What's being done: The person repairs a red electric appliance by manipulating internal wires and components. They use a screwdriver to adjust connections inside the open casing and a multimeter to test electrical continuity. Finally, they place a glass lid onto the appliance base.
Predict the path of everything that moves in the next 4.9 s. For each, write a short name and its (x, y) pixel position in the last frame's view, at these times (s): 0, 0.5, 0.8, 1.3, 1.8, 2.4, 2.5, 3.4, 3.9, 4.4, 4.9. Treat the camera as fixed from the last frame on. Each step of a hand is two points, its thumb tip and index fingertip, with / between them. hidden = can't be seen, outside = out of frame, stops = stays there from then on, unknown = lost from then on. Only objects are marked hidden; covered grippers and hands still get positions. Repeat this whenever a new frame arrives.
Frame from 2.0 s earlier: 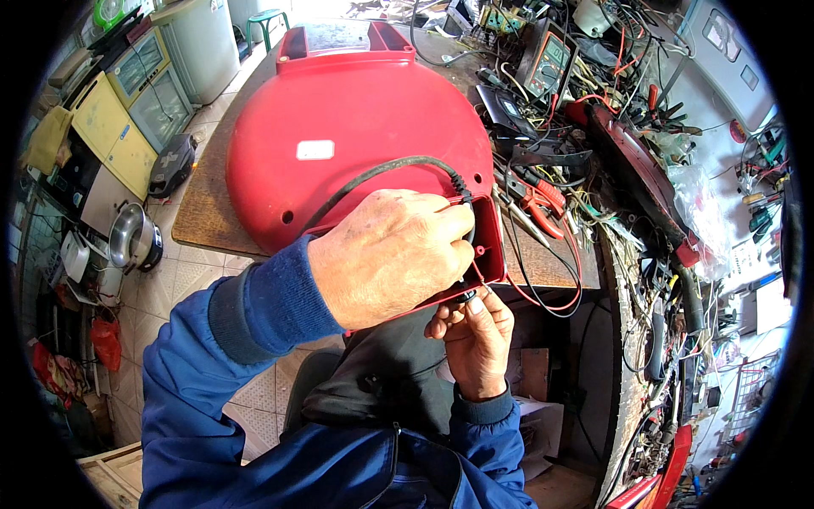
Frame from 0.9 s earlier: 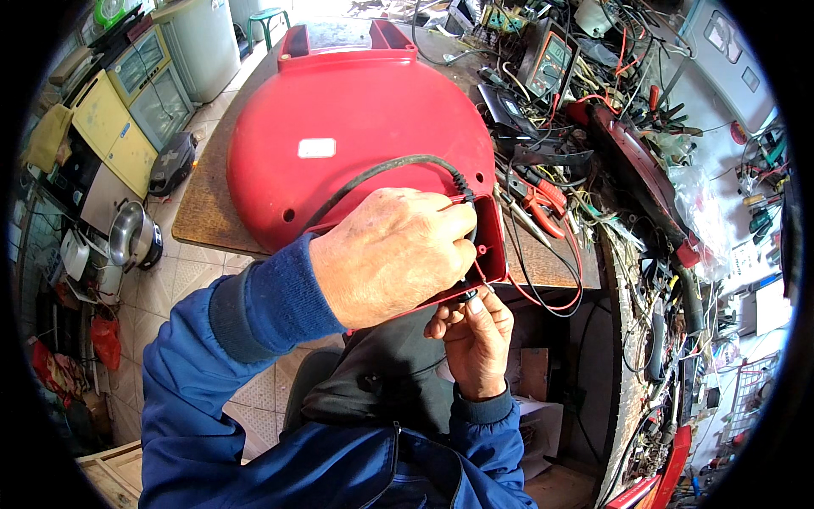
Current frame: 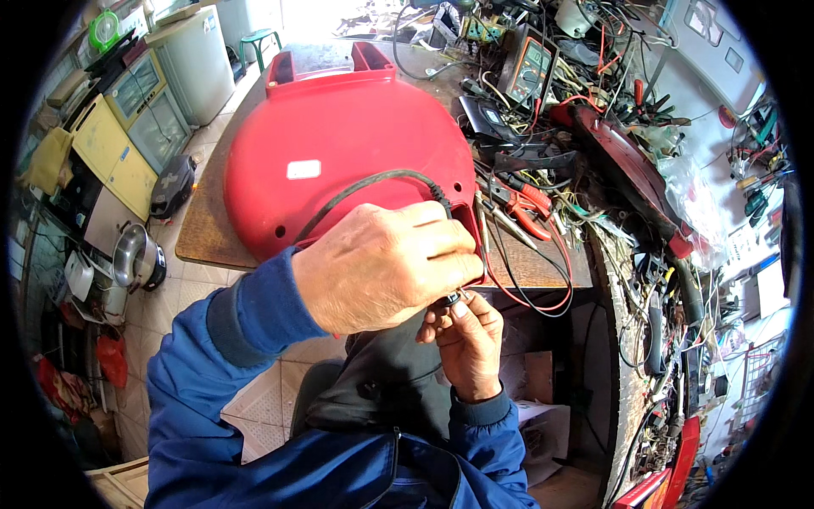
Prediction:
left hand: (448, 290)/(462, 269) (424, 278)/(438, 264) (431, 280)/(440, 266) (436, 279)/(442, 265) (437, 281)/(442, 268) (435, 282)/(431, 269) (435, 283)/(430, 270) (295, 330)/(289, 326) (405, 404)/(393, 416) stops
right hand: (459, 305)/(444, 302) (459, 306)/(444, 303) (458, 305)/(445, 302) (455, 305)/(441, 300) (455, 305)/(442, 302) (453, 304)/(441, 300) (452, 305)/(440, 300) (426, 330)/(419, 334) (414, 333)/(404, 342) stops

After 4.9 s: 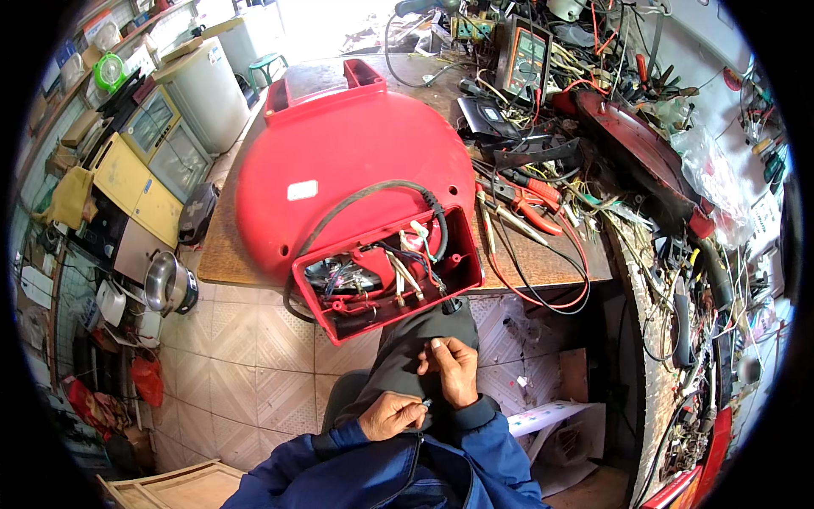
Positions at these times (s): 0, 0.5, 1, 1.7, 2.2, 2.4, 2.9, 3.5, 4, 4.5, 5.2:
left hand: (424, 405)/(418, 425) (425, 406)/(417, 424) (396, 395)/(377, 386) (395, 332)/(401, 320) (399, 334)/(402, 320) (399, 333)/(403, 320) (398, 332)/(399, 321) (408, 333)/(405, 320) (416, 336)/(410, 321) (413, 337)/(412, 322) (414, 345)/(413, 324)
right hand: (435, 342)/(426, 349) (433, 343)/(426, 348) (452, 319)/(491, 290) (450, 320)/(474, 302) (450, 315)/(488, 299) (458, 313)/(499, 283) (461, 307)/(497, 259) (468, 307)/(495, 261) (472, 301)/(497, 260) (476, 303)/(489, 250) (473, 306)/(454, 277)

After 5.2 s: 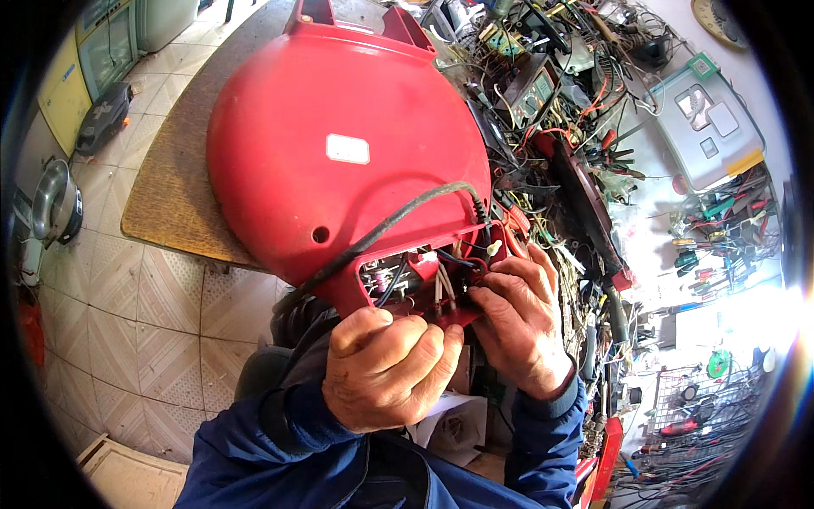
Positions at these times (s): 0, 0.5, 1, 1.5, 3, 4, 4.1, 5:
black power plug with cord: hidden hidden hidden hidden (312, 409) (401, 365) (401, 368) (364, 360)
multimeter probe with red lead: (482, 235) (482, 235) (482, 235) (482, 235) (478, 220) (441, 360) (440, 361) (409, 348)
multimeter probe with black lead: (503, 245) (503, 245) (503, 245) (503, 245) (464, 237) (464, 396) (463, 398) (420, 391)
left hand: (433, 354)/(446, 336) (432, 352)/(447, 337) (314, 385)/(319, 374) (361, 411)/(363, 390) (319, 424)/(318, 380) (401, 382)/(401, 347) (401, 383)/(400, 347) (377, 366)/(374, 351)
right hand: (480, 318)/(477, 291) (485, 323)/(476, 293) (441, 364)/(447, 363) (393, 382)/(396, 382) (472, 251)/(486, 250) (466, 375)/(461, 354) (466, 376)/(460, 355) (423, 391)/(442, 377)

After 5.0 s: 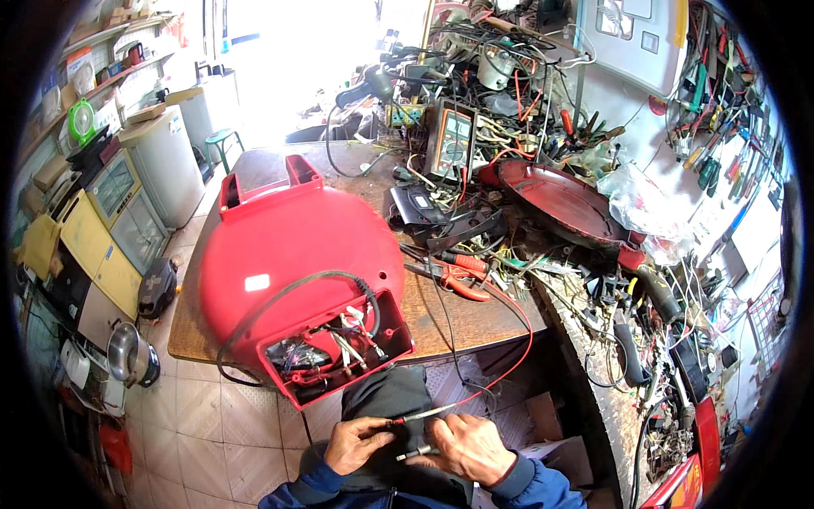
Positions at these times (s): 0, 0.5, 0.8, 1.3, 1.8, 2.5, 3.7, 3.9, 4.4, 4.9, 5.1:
multimeter probe with red lead: (418, 415) (422, 414) (422, 418) (423, 420) (420, 421) (405, 424) (429, 429) (421, 434) hidden hidden hidden
right hand: (419, 449)/(441, 434) (410, 449)/(427, 438) (411, 445)/(428, 434) (410, 447)/(426, 436) (408, 447)/(420, 434) (480, 310)/(480, 312) (347, 401)/(343, 381) (338, 391)/(345, 383) (316, 393)/(336, 390) (310, 399)/(323, 390) (303, 407)/(322, 395)

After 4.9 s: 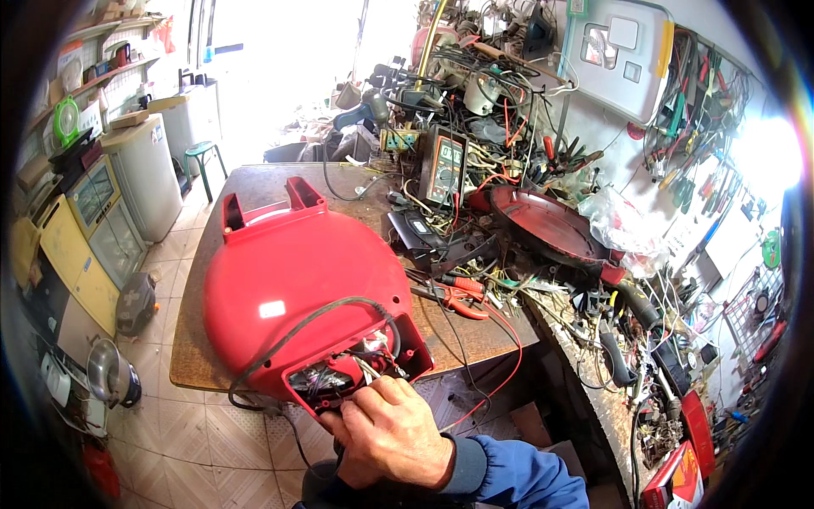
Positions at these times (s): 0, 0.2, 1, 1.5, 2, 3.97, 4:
right hand: (336, 421)/(350, 411) (331, 429)/(350, 417) (333, 440)/(347, 419) (340, 440)/(345, 419) (359, 450)/(352, 423) (354, 430)/(358, 414) (355, 429)/(359, 415)

